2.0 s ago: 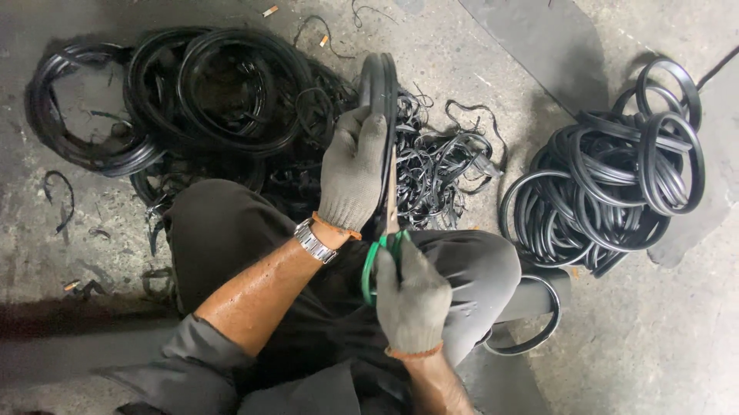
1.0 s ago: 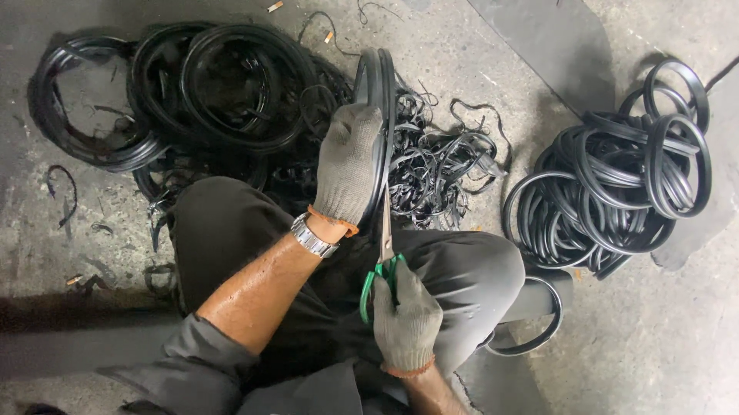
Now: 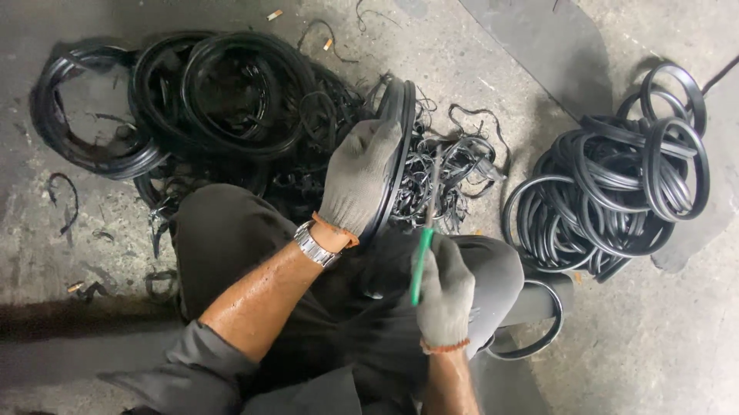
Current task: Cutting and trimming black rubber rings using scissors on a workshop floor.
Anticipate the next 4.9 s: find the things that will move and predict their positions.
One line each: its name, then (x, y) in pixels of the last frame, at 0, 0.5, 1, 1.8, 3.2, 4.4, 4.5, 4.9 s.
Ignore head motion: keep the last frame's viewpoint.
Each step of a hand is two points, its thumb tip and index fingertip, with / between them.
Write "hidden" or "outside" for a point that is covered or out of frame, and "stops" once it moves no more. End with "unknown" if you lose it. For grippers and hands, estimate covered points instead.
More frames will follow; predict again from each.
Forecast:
large black rubber ring: (390, 159) (382, 136) (388, 137) (388, 145) (391, 153) (390, 145) (390, 140) (398, 143)
green-handled scissors: (427, 227) (388, 254) (395, 226) (400, 252) (418, 227) (452, 195) (476, 197) (508, 175)
left hand: (395, 131)/(397, 133) (377, 117)/(383, 126) (385, 120)/(388, 129) (392, 125)/(392, 133) (393, 126)/(397, 127) (396, 140)/(397, 139) (392, 130)/(391, 134) (321, 101)/(359, 129)
right hand: (426, 249)/(424, 233) (385, 279)/(400, 258) (389, 249)/(398, 233) (398, 274)/(410, 255) (417, 249)/(421, 233) (438, 213)/(445, 201) (457, 212)/(469, 203) (493, 176)/(507, 179)

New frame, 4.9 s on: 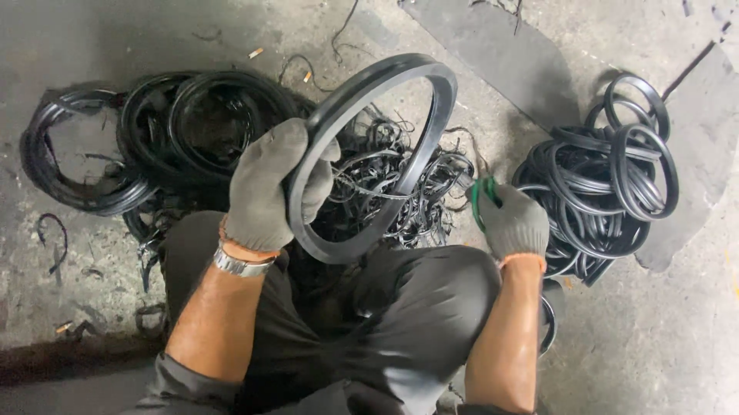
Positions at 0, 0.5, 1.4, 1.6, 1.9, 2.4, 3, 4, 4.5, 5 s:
large black rubber ring: (369, 158) (382, 155) (322, 131) (325, 141) (331, 152) (352, 140) (315, 104) (375, 75) (392, 63) (418, 67)
green-handled scissors: (484, 182) (420, 209) stops
thin black rubber strip: hidden hidden (419, 134) (461, 137) (476, 160) (395, 171) hidden hidden hidden hidden
left hand: (293, 123)/(333, 147) (309, 121)/(347, 153) (318, 119)/(317, 67) (315, 123)/(312, 77) (320, 123)/(314, 77) (321, 118)/(319, 104) (296, 104)/(283, 69) (283, 62)/(229, 11) (302, 66)/(284, 55) (270, 94)/(308, 103)
right hand: (475, 184)/(489, 187) (352, 213)/(372, 153) (497, 154)/(500, 161) (588, 158)/(580, 163) (589, 188)/(580, 198) (499, 223)/(493, 227) (453, 201)/(448, 212) (460, 111)/(451, 109) (465, 109)/(463, 108) (549, 128)/(510, 135)

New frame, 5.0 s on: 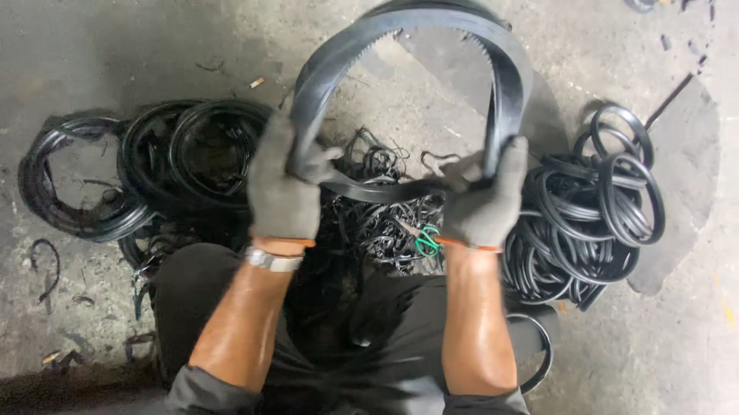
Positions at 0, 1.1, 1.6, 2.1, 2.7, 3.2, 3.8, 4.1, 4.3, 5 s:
large black rubber ring: (409, 101) (408, 172) (342, 172) (343, 165) (316, 171) (300, 160) (304, 162) stops
green-handled scissors: (420, 236) (420, 236) (420, 236) (369, 180) (387, 227) (326, 206) (319, 275) (310, 273) (320, 271) (327, 267)
left hand: (277, 127)/(310, 134) (382, 152)/(405, 180) (343, 162)/(356, 169) (330, 155)/(354, 159) (294, 136)/(332, 136) (285, 128)/(317, 136) (282, 135)/(313, 128) (285, 137)/(315, 134) (284, 138)/(315, 134) (290, 141)/(320, 141)
right hand: (528, 152)/(495, 159) (473, 202)/(459, 193) (442, 236)/(426, 223) (437, 255)/(429, 246) (462, 267)/(458, 265) (431, 231)/(430, 223) (373, 296)/(391, 269) (362, 295)/(385, 272) (358, 293)/(386, 272) (364, 295)/(389, 271)

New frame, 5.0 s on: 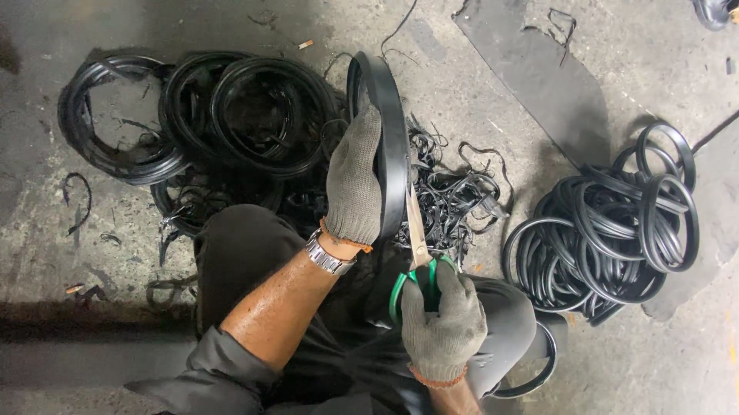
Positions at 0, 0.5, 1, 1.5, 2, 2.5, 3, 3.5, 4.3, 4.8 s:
large black rubber ring: (379, 148) (379, 149) (385, 132) (391, 147) (386, 162) (384, 159) (384, 152) (387, 156) (387, 157) (403, 148)
green-handled scissors: (419, 256) (419, 249) (437, 251) (459, 256) (431, 276) (427, 263) (431, 272) (438, 261) (442, 265) (464, 249)
left hand: (369, 119)/(394, 123) (371, 126)/(385, 113) (373, 132)/(391, 118) (383, 140)/(406, 124) (383, 124)/(404, 126) (378, 126)/(394, 125) (378, 138)/(387, 119) (388, 147)/(392, 130) (385, 138)/(397, 127) (395, 148)/(414, 148)
right hand: (410, 281)/(440, 261) (405, 269)/(441, 254) (404, 270)/(443, 252) (432, 271)/(451, 249) (413, 295)/(436, 274) (398, 281)/(430, 268) (401, 296)/(429, 282) (408, 284)/(439, 267) (404, 281)/(437, 268) (420, 267)/(447, 249)

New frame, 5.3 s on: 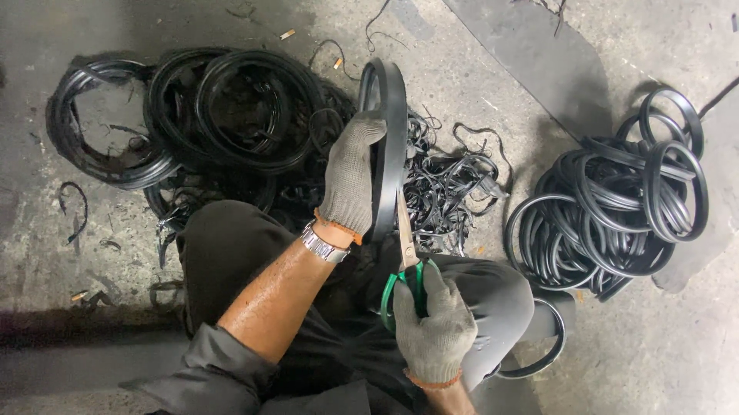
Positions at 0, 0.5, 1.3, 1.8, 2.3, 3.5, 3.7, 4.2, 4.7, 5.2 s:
large black rubber ring: (385, 150) (373, 139) (391, 149) (367, 133) (371, 144) (371, 146) (373, 147) (372, 137) (368, 145) (383, 148)
green-handled scissors: (409, 259) (397, 252) (431, 231) (430, 275) (401, 259) (397, 255) (397, 251) (397, 240) (395, 248) (422, 236)
left hand: (376, 120)/(392, 117) (368, 106)/(378, 103) (383, 123)/(399, 119) (366, 102)/(381, 101) (359, 97)/(376, 95) (357, 102)/(374, 97) (360, 102)/(377, 101) (359, 107)/(373, 100) (351, 99)/(372, 98) (373, 117)/(386, 104)
right hand: (403, 282)/(427, 262) (386, 274)/(415, 257) (425, 251)/(446, 237) (425, 300)/(444, 281) (392, 283)/(418, 262) (386, 277)/(417, 260) (386, 273)/(416, 254) (389, 267)/(417, 246) (386, 272)/(415, 251) (416, 258)/(430, 235)

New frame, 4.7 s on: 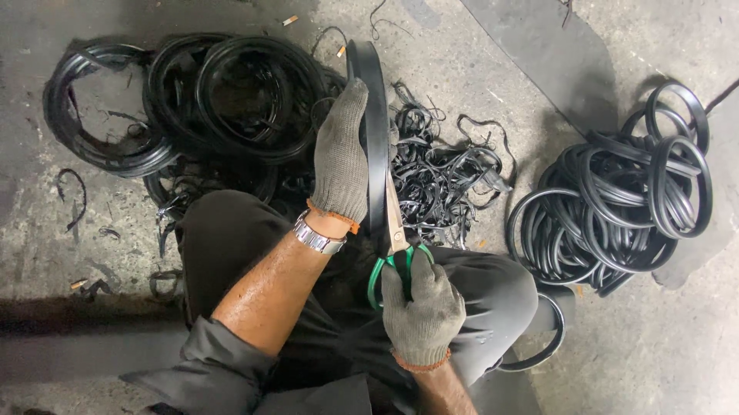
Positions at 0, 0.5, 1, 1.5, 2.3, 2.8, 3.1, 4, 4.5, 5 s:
large black rubber ring: (371, 138) (386, 142) (382, 144) (381, 134) (396, 113) (404, 148) (391, 171) (369, 142) (380, 139) (379, 140)
green-handled scissors: (397, 243) (425, 232) (400, 253) (402, 238) (431, 188) (417, 193) (401, 245) (393, 253) (413, 250) (402, 254)
left hand: (355, 91)/(376, 90) (377, 109)/(391, 96) (372, 98)/(392, 98) (370, 104)/(383, 94) (398, 120)/(405, 119) (398, 118)/(411, 127) (388, 99)/(413, 127) (356, 82)/(385, 99) (369, 94)/(396, 100) (370, 95)/(394, 99)
right hand: (388, 267)/(418, 247) (419, 254)/(433, 231) (388, 276)/(420, 259) (392, 260)/(422, 242) (425, 209)/(444, 195) (392, 222)/(408, 208) (387, 268)/(409, 243) (384, 273)/(413, 256) (410, 274)/(425, 251) (394, 277)/(421, 258)

